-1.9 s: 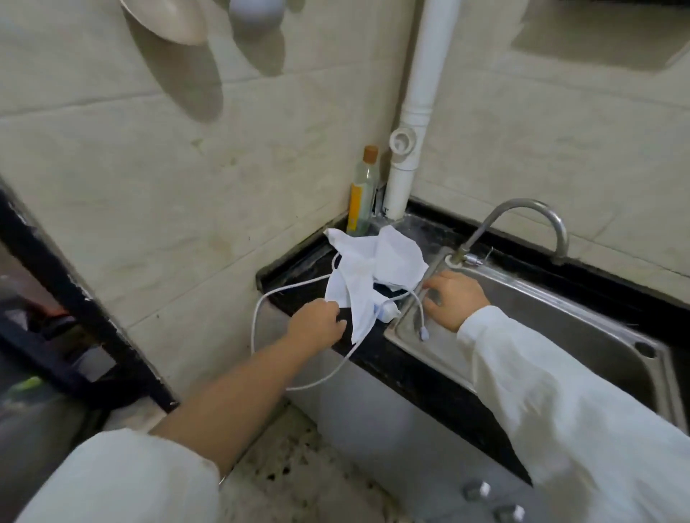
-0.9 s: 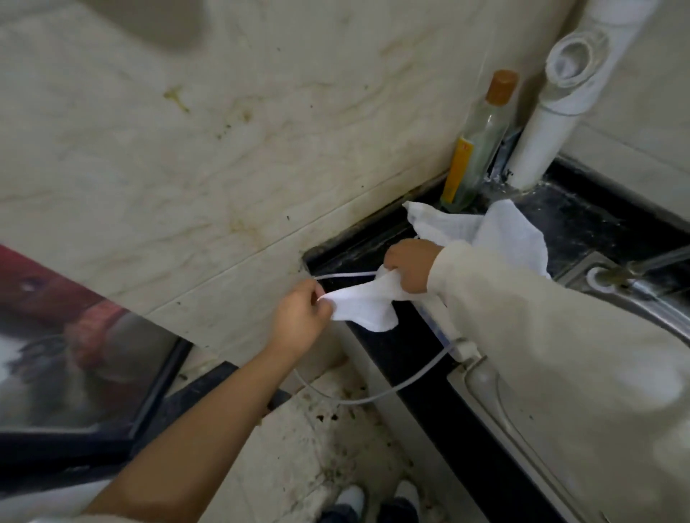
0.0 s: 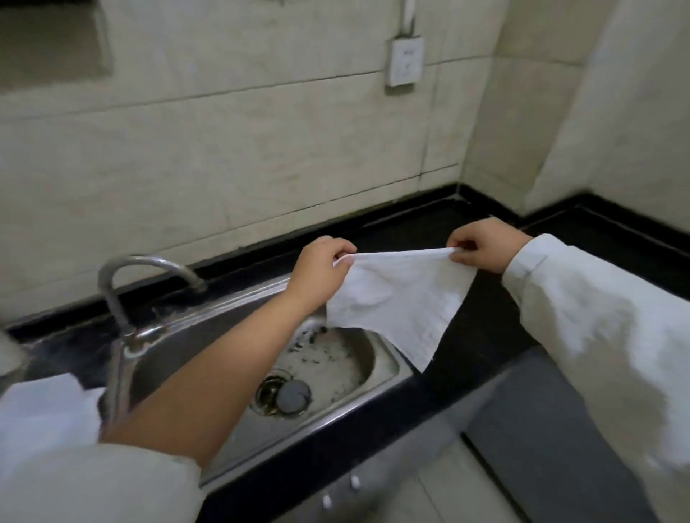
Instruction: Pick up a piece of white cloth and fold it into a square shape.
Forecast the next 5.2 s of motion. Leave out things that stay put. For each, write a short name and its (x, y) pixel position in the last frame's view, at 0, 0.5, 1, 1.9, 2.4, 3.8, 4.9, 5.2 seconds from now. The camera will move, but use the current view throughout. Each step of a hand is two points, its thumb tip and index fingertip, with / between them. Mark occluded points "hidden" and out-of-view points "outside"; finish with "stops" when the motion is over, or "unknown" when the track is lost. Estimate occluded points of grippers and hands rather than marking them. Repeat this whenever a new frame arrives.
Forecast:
white cloth: (401, 297) outside outside outside outside (680, 321) outside outside
left hand: (348, 251)/(352, 245) (677, 245)/(672, 249) (651, 346)/(650, 351) (647, 323)/(641, 324) (628, 334)/(624, 330) (605, 297)/(605, 288) outside outside
right hand: (449, 252)/(444, 254) outside outside outside outside (639, 322)/(641, 318) outside outside

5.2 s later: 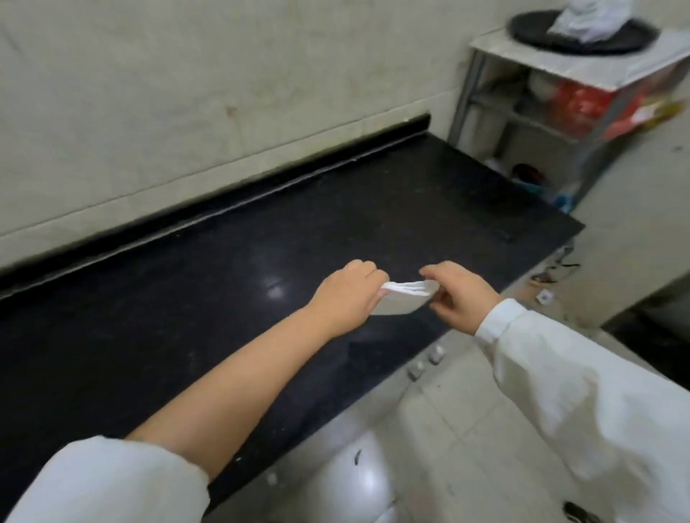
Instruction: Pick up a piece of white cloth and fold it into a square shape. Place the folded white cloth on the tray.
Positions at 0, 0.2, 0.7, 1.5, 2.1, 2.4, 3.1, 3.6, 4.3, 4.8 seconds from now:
white cloth: (403, 297) (569, 301) outside outside outside outside outside hidden hidden hidden
left hand: (385, 282)/(377, 282) (564, 269)/(550, 263) outside outside outside outside outside (656, 43)/(630, 44) unknown
right hand: (434, 296)/(420, 271) (617, 309)/(613, 313) outside outside outside outside/(609, 5) outside (655, 9)/(627, 3) unknown

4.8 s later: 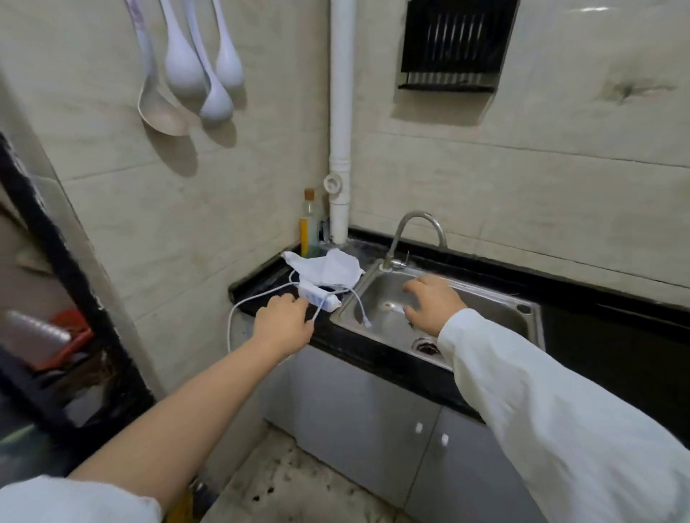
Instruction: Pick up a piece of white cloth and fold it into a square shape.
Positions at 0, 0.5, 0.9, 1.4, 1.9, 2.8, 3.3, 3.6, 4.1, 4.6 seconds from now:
white cloth: (341, 269) (341, 269) (339, 270) (355, 244) (513, 284) outside outside outside outside outside
left hand: (310, 318)/(301, 304) (321, 270)/(321, 271) (340, 287)/(338, 289) (338, 218)/(336, 225) (510, 252)/(503, 256) outside outside outside outside outside
right hand: (407, 305)/(402, 286) (371, 262)/(372, 261) (364, 285)/(356, 278) (373, 236)/(369, 240) (562, 292)/(559, 293) outside outside outside outside outside

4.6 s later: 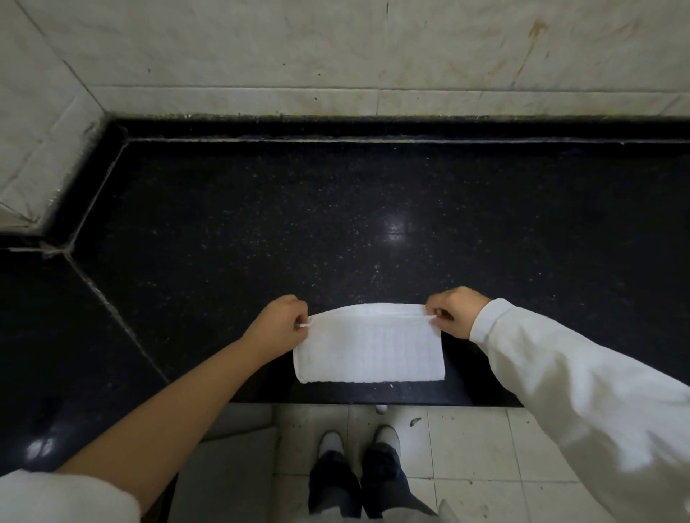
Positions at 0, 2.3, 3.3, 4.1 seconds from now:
white cloth: (369, 344) (358, 295) (354, 290) (352, 288)
left hand: (303, 323)/(303, 330) (288, 267)/(283, 257) (291, 257)/(293, 251) (292, 250)/(280, 258)
right hand: (429, 316)/(426, 314) (418, 259)/(414, 258) (414, 299)/(430, 299) (420, 297)/(420, 296)

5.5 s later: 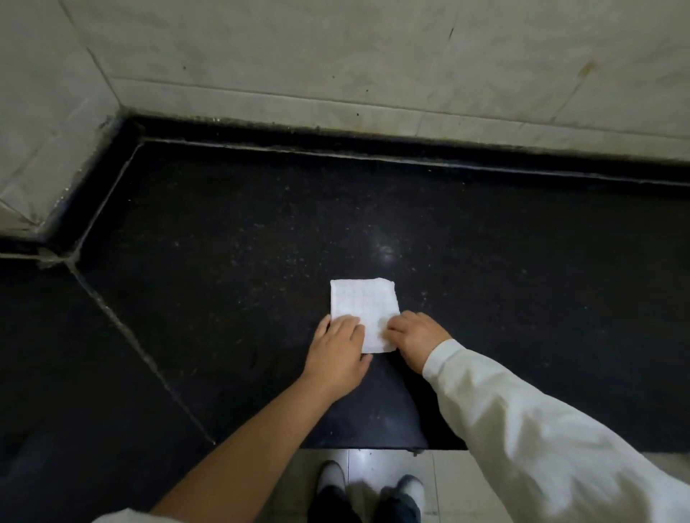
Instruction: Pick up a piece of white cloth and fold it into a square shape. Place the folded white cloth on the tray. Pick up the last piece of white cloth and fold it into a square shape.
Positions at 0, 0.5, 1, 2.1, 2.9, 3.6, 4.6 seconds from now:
white cloth: (364, 313) (608, 346) outside outside outside hidden hidden
left hand: (371, 346)/(363, 312) (603, 317)/(592, 313) outside outside outside unknown
right hand: (417, 404)/(404, 373) (667, 341)/(640, 324) outside outside outside unknown

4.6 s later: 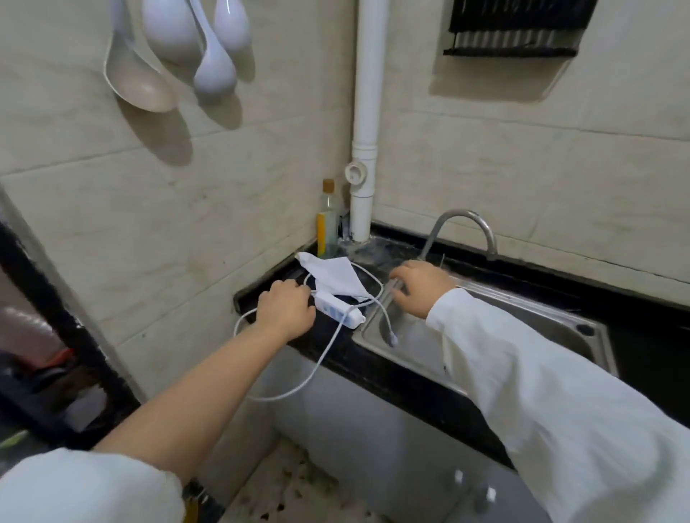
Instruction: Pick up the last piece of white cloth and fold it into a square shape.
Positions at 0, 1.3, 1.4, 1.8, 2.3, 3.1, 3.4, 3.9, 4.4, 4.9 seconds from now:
white cloth: (336, 276) (402, 267) (438, 276) outside hidden hidden hidden hidden hidden hidden
left hand: (310, 302)/(302, 293) (395, 257)/(396, 252) (432, 257)/(436, 255) outside unknown
right hand: (392, 288)/(389, 274) (420, 244)/(415, 248) (467, 250)/(461, 253) outside unknown

